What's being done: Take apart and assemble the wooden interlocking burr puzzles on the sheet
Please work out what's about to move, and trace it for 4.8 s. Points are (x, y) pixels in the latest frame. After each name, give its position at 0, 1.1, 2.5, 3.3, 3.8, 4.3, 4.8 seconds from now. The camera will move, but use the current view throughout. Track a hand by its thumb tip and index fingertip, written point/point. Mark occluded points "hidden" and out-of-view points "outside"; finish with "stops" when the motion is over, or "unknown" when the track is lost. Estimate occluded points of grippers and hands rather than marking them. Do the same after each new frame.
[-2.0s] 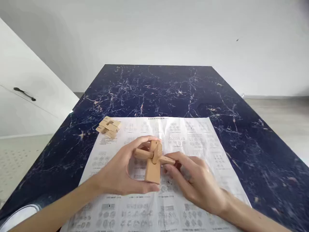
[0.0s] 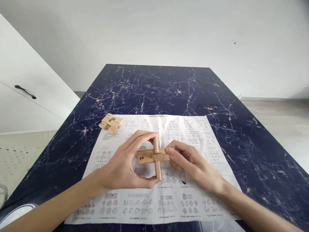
flat wooden slat with closed slot, marked 2: (151, 156) (154, 157) (162, 143) (163, 137) (165, 135) (168, 141) (159, 127)
flat notched wooden slat, marked 1: (157, 159) (157, 153) (166, 145) (165, 142) (165, 141) (166, 144) (155, 130)
flat notched wooden slat, marked 3: (160, 157) (158, 166) (173, 150) (175, 148) (176, 150) (176, 161) (176, 153)
left hand: (157, 177)/(162, 137) (161, 209)/(163, 139) (163, 163)/(159, 136) (159, 157)/(158, 155) (156, 153)/(155, 153) (156, 154)/(154, 154) (148, 139)/(144, 144)
right hand: (166, 149)/(171, 163) (168, 157)/(168, 165) (176, 141)/(191, 162) (174, 145)/(191, 163) (172, 143)/(184, 164) (176, 163)/(163, 130) (164, 156)/(164, 140)

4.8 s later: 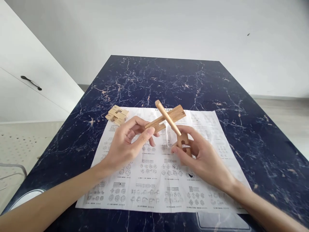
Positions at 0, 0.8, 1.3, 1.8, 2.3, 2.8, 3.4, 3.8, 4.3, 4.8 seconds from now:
flat wooden slat with closed slot, marked 2: (168, 118) (180, 137) (222, 116) (194, 134) (186, 149) (180, 153) (158, 137) (143, 123) stops
flat notched wooden slat, marked 1: (165, 121) (176, 141) (158, 119) (161, 136) (160, 144) (160, 146) (143, 138) (133, 134) (120, 128) (120, 128)
flat notched wooden slat, marked 3: (183, 145) (181, 147) (181, 147) (181, 147) (181, 147) (170, 155) (149, 144) (141, 136) (131, 127) (131, 127)
left hand: (157, 130)/(153, 134) (167, 147)/(163, 151) (152, 126)/(148, 132) (158, 147)/(147, 154) (159, 156)/(152, 158) (168, 172)/(175, 154) (162, 152)/(167, 130) (144, 132)/(154, 119) (155, 153)/(155, 167) (154, 153)/(154, 166)
right hand: (172, 148)/(171, 132) (173, 148)/(172, 144) (218, 111)/(209, 117) (189, 131)/(189, 130) (180, 139)/(175, 134) (180, 140)/(173, 133) (179, 145)/(171, 131) (179, 147)/(170, 135) (177, 146)/(168, 144) (176, 147)/(168, 146)

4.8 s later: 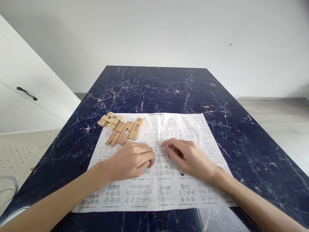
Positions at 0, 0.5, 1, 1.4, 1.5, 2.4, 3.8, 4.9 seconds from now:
left hand: (147, 156)/(148, 168) (148, 156)/(148, 168) (147, 156)/(147, 168) (148, 156)/(148, 168) (148, 155)/(148, 167) (148, 156)/(148, 168) (147, 154)/(147, 166) (119, 112)/(117, 115)

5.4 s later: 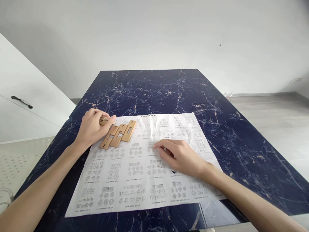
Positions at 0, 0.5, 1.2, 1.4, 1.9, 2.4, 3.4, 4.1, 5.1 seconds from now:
pale notched wooden block: hidden (98, 119) (96, 117) (96, 118) (106, 122) (138, 159) (139, 153) (141, 133) (141, 135)
pale notched wooden block: (103, 121) (102, 120) (100, 119) (100, 119) (111, 121) (145, 157) (148, 154) stops
pale notched wooden block: hidden (107, 120) (105, 118) (104, 118) (118, 119) (153, 158) (158, 152) (170, 137) (162, 139)
left hand: (114, 118)/(110, 120) (113, 120)/(107, 119) (110, 118)/(99, 114) (110, 118)/(99, 113) (123, 122)/(116, 110) (155, 170)/(162, 145) (144, 168)/(143, 143) (143, 138)/(144, 131) (145, 130)/(149, 131)
right hand: (160, 149)/(153, 149) (160, 150)/(153, 150) (160, 149)/(153, 151) (160, 150)/(153, 151) (160, 150)/(153, 151) (162, 141)/(158, 144) (153, 166)/(155, 145) (171, 127)/(167, 136) (167, 131)/(161, 137)

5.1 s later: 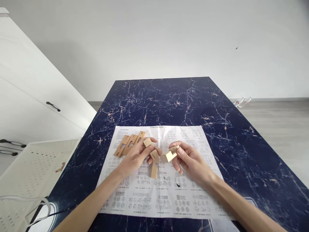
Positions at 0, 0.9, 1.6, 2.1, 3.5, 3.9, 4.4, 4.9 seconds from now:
pale notched wooden block: (151, 149) (155, 149) (160, 155) (163, 159) (149, 143) (150, 143) (155, 147) (159, 151)
pale notched wooden block: (154, 169) (154, 169) hidden hidden (164, 162) (168, 148) (167, 150) (166, 152)
pale notched wooden block: (170, 155) (165, 153) (162, 155) (161, 156) (147, 139) (148, 139) (152, 143) (156, 148)
left hand: (155, 145)/(158, 144) (162, 159)/(157, 134) (168, 168)/(169, 146) (169, 175)/(168, 149) (156, 152)/(153, 136) (157, 152)/(154, 135) (165, 158)/(156, 137) (168, 165)/(161, 141)
right hand: (174, 148)/(169, 151) (168, 156)/(167, 153) (167, 157)/(167, 155) (168, 154)/(169, 158) (159, 176)/(160, 151) (171, 155)/(161, 145) (171, 154)/(164, 147) (171, 156)/(166, 150)

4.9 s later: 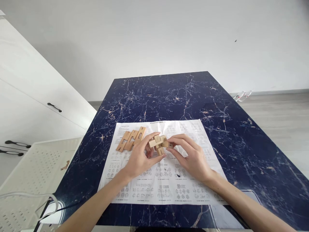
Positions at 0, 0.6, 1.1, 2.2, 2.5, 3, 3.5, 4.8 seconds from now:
flat wooden slat with closed slot, marked 2: (140, 135) (140, 135) (140, 135) (140, 135) (140, 137) (142, 141) (166, 170) (161, 231)
flat notched wooden slat, marked 1: (123, 141) (123, 141) (123, 141) (123, 141) (119, 146) hidden hidden (145, 168)
flat notched wooden slat, marked 3: (131, 140) (131, 140) (131, 140) (131, 140) (133, 139) (135, 138) (157, 158) (157, 169)
pale notched wooden block: (159, 144) (162, 150) (161, 149) (174, 130) (195, 126) stops
pale notched wooden block: (165, 144) (167, 151) (163, 150) (178, 134) (193, 130) (196, 129) stops
pale notched wooden block: (156, 141) (158, 147) (157, 146) (174, 130) (197, 126) (200, 127) stops
left hand: (168, 156)/(160, 135) (169, 163)/(165, 140) (169, 162)/(165, 139) (162, 150)/(156, 130) (148, 140)/(143, 128) (143, 149)/(143, 134) (168, 178)/(163, 154) (141, 177)/(144, 165)
right hand: (170, 148)/(165, 142) (170, 154)/(162, 149) (168, 155)/(164, 145) (180, 131)/(181, 148) (191, 126)/(189, 131) (187, 128)/(185, 137) (167, 157)/(164, 154) (162, 212)/(167, 179)

